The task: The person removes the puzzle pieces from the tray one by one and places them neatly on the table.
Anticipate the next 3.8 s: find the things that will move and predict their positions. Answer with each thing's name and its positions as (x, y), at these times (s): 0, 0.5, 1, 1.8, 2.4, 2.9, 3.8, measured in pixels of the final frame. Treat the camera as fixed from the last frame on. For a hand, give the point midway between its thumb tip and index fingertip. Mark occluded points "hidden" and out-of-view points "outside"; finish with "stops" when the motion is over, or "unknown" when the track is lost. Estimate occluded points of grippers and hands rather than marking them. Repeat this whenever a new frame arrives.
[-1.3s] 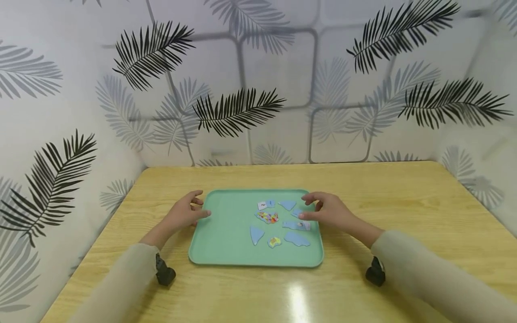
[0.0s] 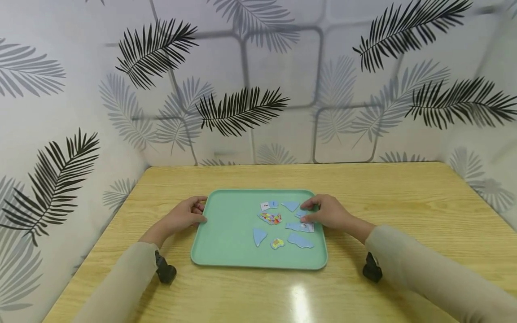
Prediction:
small blue puzzle piece: (300, 214) (300, 214) (304, 211) (316, 188) (326, 170) (328, 172) (329, 174)
right hand: (299, 210) (300, 210) (302, 207) (313, 186) (322, 169) (325, 170) (326, 173)

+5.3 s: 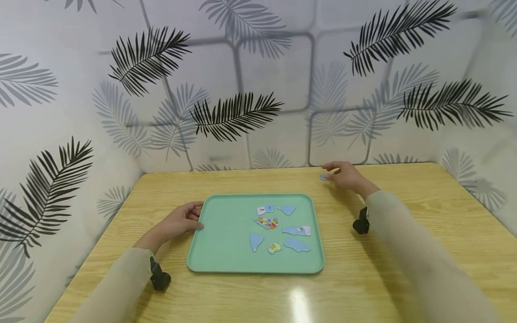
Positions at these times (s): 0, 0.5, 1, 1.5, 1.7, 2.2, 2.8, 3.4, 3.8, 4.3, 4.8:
triangular blue puzzle piece: (288, 210) (288, 210) (288, 210) (288, 210) (288, 210) (288, 210) (287, 209) (288, 210) (289, 206) (300, 196) (315, 189)
right hand: (320, 171) (311, 175) (300, 186) (288, 199) (286, 203) (286, 205) (285, 206) (285, 207) (286, 203) (296, 195) (311, 188)

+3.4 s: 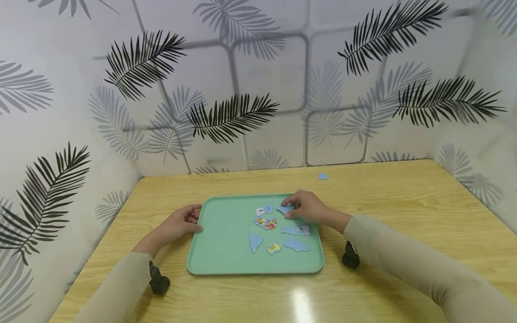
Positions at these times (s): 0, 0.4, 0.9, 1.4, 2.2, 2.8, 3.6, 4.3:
triangular blue puzzle piece: (286, 210) (287, 206) (297, 196) (313, 188) (326, 184) stops
right hand: (283, 207) (284, 204) (294, 195) (309, 188) (320, 183) stops

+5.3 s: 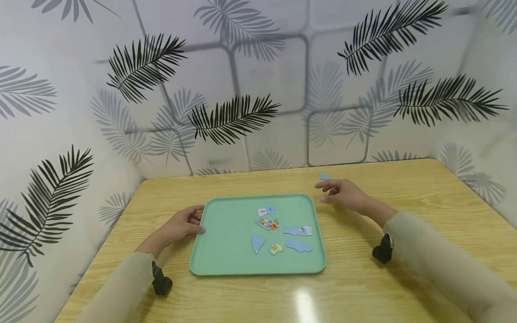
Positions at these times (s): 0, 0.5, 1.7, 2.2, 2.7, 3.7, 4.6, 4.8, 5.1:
long blue and white puzzle piece: (298, 231) (298, 231) (298, 231) (298, 232) (299, 230) (318, 201) (330, 193) stops
right hand: (315, 191) (308, 205) (302, 226) (301, 226) (302, 225) (319, 199) (329, 190) stops

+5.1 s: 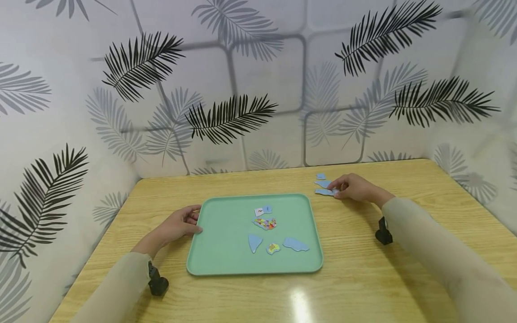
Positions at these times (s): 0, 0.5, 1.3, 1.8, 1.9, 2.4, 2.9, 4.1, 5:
right hand: (327, 190) (327, 190) (327, 188) (320, 194) (319, 196) (311, 206) (306, 217) (296, 236) (293, 239)

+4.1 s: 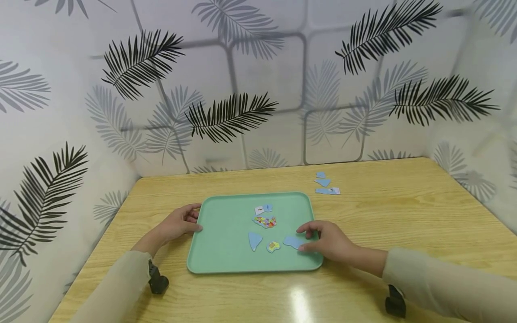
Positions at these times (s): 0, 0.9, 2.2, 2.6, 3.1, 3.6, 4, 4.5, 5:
wavy blue puzzle piece: (296, 242) (295, 243) (307, 225) (318, 210) (330, 203) stops
right hand: (296, 235) (293, 237) (305, 220) (314, 206) (325, 199) stops

